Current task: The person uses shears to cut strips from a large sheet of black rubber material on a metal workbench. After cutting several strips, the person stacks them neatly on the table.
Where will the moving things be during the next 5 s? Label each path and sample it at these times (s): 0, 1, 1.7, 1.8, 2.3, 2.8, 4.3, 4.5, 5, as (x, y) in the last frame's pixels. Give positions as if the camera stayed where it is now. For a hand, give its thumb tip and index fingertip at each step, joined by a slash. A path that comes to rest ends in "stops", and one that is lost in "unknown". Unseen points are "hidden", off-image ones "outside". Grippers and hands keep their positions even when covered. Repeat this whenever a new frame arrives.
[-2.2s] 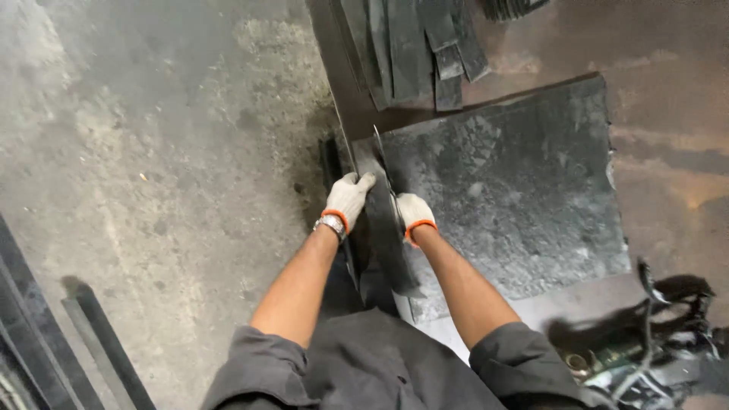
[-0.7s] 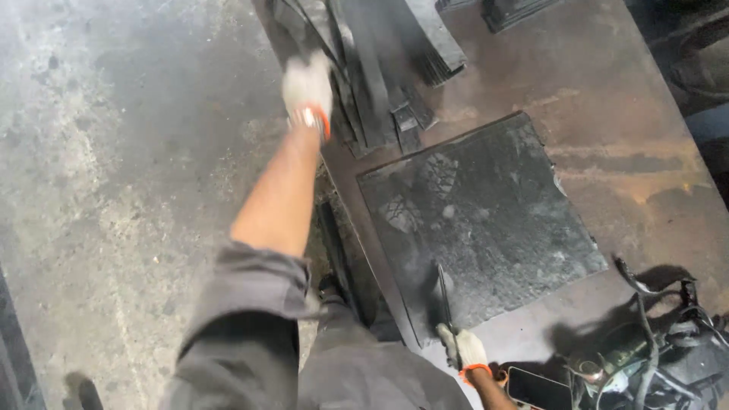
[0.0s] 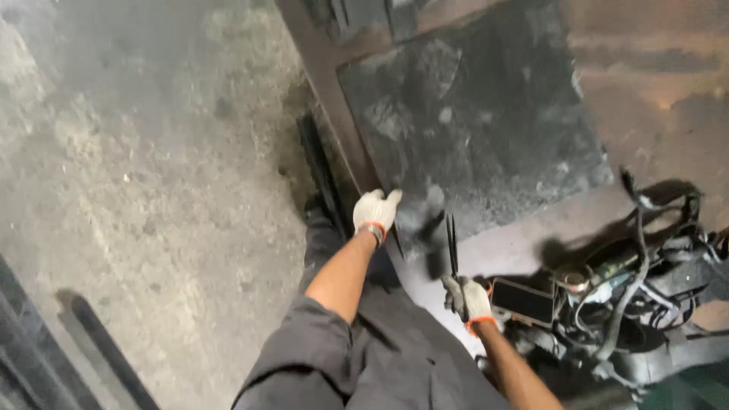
metal shears with black handles: (453, 262) (456, 298) (443, 308) (441, 306) (430, 295) (428, 294) (411, 263) (410, 262) (405, 235)
large black rubber sheet: (473, 125) (461, 138) (457, 142) (457, 143) (455, 146) (456, 149) (460, 145) (461, 143) (458, 136)
left hand: (401, 190)/(386, 201) (385, 212)/(370, 216) (406, 260)/(390, 267) (407, 263)/(392, 272) (406, 265)/(390, 273) (407, 264)/(391, 272) (388, 227)/(377, 235) (383, 226)/(370, 225) (386, 225)/(376, 229)
right hand: (444, 277)/(446, 290) (457, 314)/(461, 324) (439, 325)/(453, 328) (437, 325)/(449, 325) (424, 309)/(439, 309) (421, 307)/(434, 308) (410, 283)/(419, 287) (406, 281)/(418, 284) (411, 255)/(415, 265)

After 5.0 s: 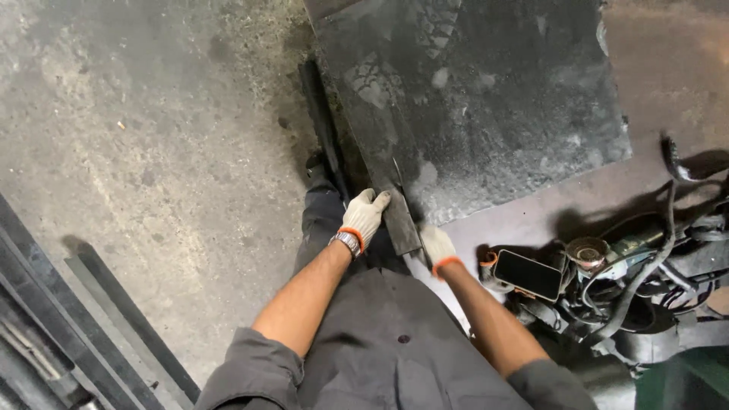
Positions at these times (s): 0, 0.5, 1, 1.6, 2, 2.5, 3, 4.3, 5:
metal shears with black handles: (408, 205) (402, 205) (407, 209) (393, 178) (394, 188) (394, 162) (386, 157) (382, 133) (376, 132)
wide black rubber strip: (393, 211) (387, 201) (387, 197) (379, 177) (373, 177) (375, 161) (367, 145) (363, 127) (359, 124)
left hand: (387, 194)/(376, 197) (376, 163)/(365, 170) (375, 165)/(364, 170) (367, 131)/(360, 143) (363, 130)/(350, 133) (366, 132)/(365, 142) (351, 92)/(340, 105) (342, 56)/(330, 68) (338, 54)/(331, 68)
right hand: (412, 227)/(416, 238) (401, 224)/(410, 229) (412, 222)/(416, 227) (390, 193)/(399, 197) (399, 195)/(403, 199) (391, 162)/(402, 173) (381, 159)/(393, 169) (373, 126)/(389, 140) (383, 130)/(388, 139)

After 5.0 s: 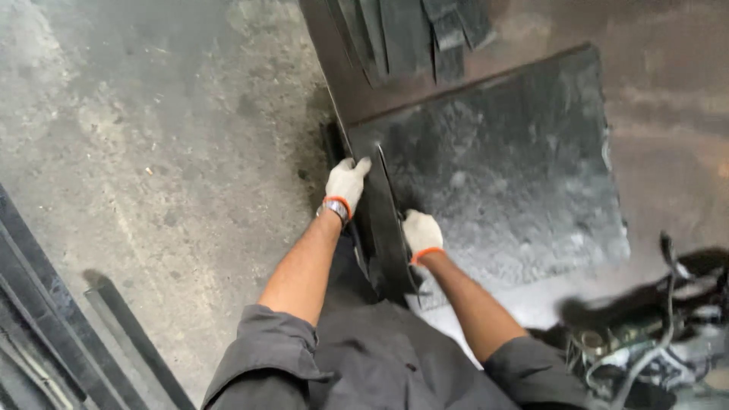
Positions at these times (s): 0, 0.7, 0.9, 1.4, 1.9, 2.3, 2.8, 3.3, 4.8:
metal shears with black handles: (393, 198) (391, 164) (390, 163) (486, 202) stops
wide black rubber strip: (384, 219) (382, 200) (380, 199) (378, 247) (271, 152) outside outside outside hidden
left hand: (368, 160)/(359, 164) (369, 157)/(358, 159) (357, 146)/(347, 147) (360, 226)/(360, 214) (148, 82)/(170, 70) outside outside outside outside
right hand: (404, 218)/(408, 223) (394, 180)/(399, 186) (391, 178)/(400, 186) (457, 263)/(477, 227) (344, 232)/(361, 203) (283, 82)/(302, 90) outside outside outside

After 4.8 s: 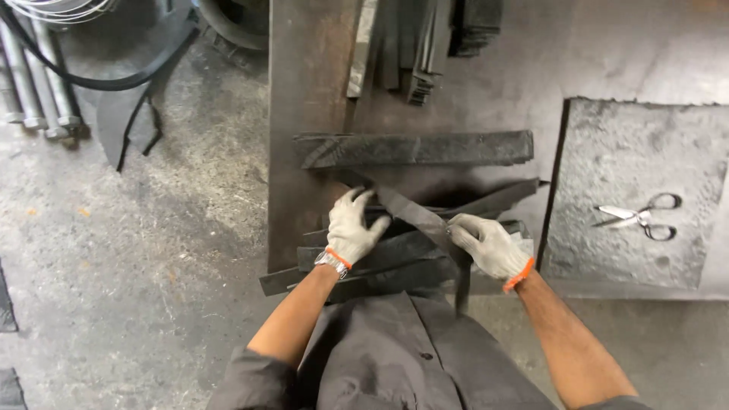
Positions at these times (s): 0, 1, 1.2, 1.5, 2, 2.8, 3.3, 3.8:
metal shears with black handles: (641, 216) (641, 216) (641, 216) (641, 216) (630, 231) (607, 239) (605, 243) (564, 248)
narrow black rubber strip: (416, 216) (477, 255) (517, 258) (630, 233) (600, 188) (611, 188) (615, 188) (603, 186)
left hand: (386, 228)/(369, 190) (452, 263)/(466, 230) (502, 275)/(499, 241) (622, 259)/(588, 240) (585, 227)/(562, 223) (600, 224)/(582, 206) (602, 224)/(581, 206) (585, 237)/(566, 217)
right hand: (452, 233)/(451, 231) (537, 279)/(539, 274) (585, 265)/(582, 258) (678, 219)/(719, 210) (683, 245)/(696, 222) (650, 258)/(666, 246) (644, 258)/(661, 258) (598, 268)/(583, 268)

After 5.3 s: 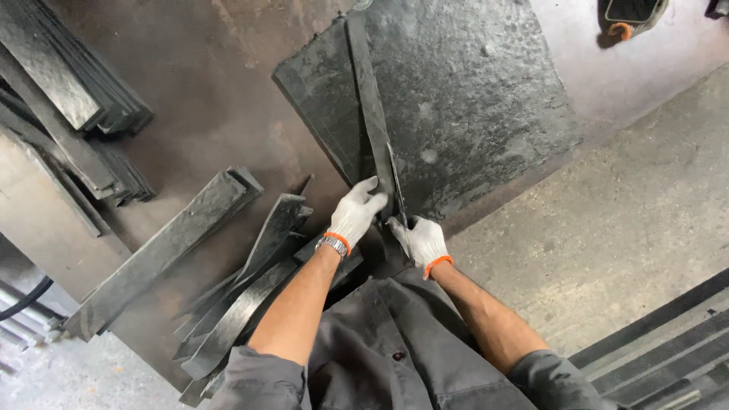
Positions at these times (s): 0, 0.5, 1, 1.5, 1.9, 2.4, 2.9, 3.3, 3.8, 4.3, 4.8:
metal shears with black handles: (399, 199) (404, 193) (408, 195) (412, 190) (415, 193) (417, 187) (413, 186) (406, 183) (404, 184) (400, 172) (403, 166)
narrow black rubber strip: (376, 131) (387, 147) (389, 150) (399, 166) (399, 169) (403, 177) (400, 177) (388, 186) (385, 183) (382, 186) (384, 192)
left hand: (385, 198)/(375, 179) (392, 196)/(377, 168) (394, 179)/(378, 159) (399, 196)/(385, 166) (401, 163)/(384, 143) (406, 184)/(390, 158) (397, 139)/(385, 133) (386, 158)/(380, 153) (381, 143)/(372, 142) (379, 145)/(366, 140) (386, 158)/(376, 172)
right hand: (389, 220)/(402, 229) (394, 205)/(410, 219) (398, 214)/(414, 227) (401, 204)/(419, 221) (404, 210)/(420, 226) (405, 205)/(422, 218) (403, 211)/(420, 219) (396, 205)/(414, 205) (397, 210)/(418, 216) (394, 199)/(421, 205) (393, 189)/(418, 194)

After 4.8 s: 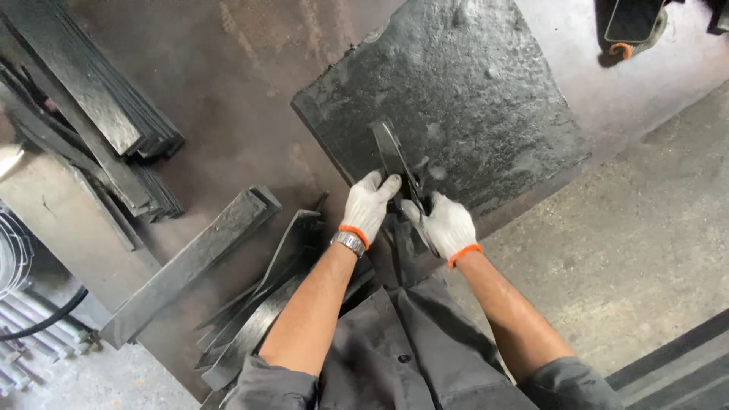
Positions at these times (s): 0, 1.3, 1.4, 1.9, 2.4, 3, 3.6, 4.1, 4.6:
metal shears with black handles: (411, 182) (470, 137) (447, 175) stops
narrow black rubber strip: (394, 207) (370, 198) (364, 206) (323, 238) (298, 212) (176, 313) hidden hidden hidden
thin rubber offcut: hidden (415, 111) (416, 110) (510, 5) hidden hidden hidden hidden hidden
black rubber strip: hidden hidden hidden hidden hidden hidden (225, 329) (233, 315) (247, 310)
left hand: (395, 176)/(386, 188) (352, 168)/(345, 168) (344, 182)/(330, 180) (294, 224)/(292, 214) (283, 219)/(286, 194) (44, 274)/(60, 252) (84, 385)/(85, 371) (211, 347)/(203, 338) (208, 346)/(181, 339)
right hand: (402, 205)/(427, 209) (455, 157)/(485, 143) (415, 157)/(442, 155) outside (390, 207)/(363, 188) (273, 362)/(283, 350) (244, 303)/(258, 279) (274, 299)/(278, 287) (304, 274)/(317, 257)

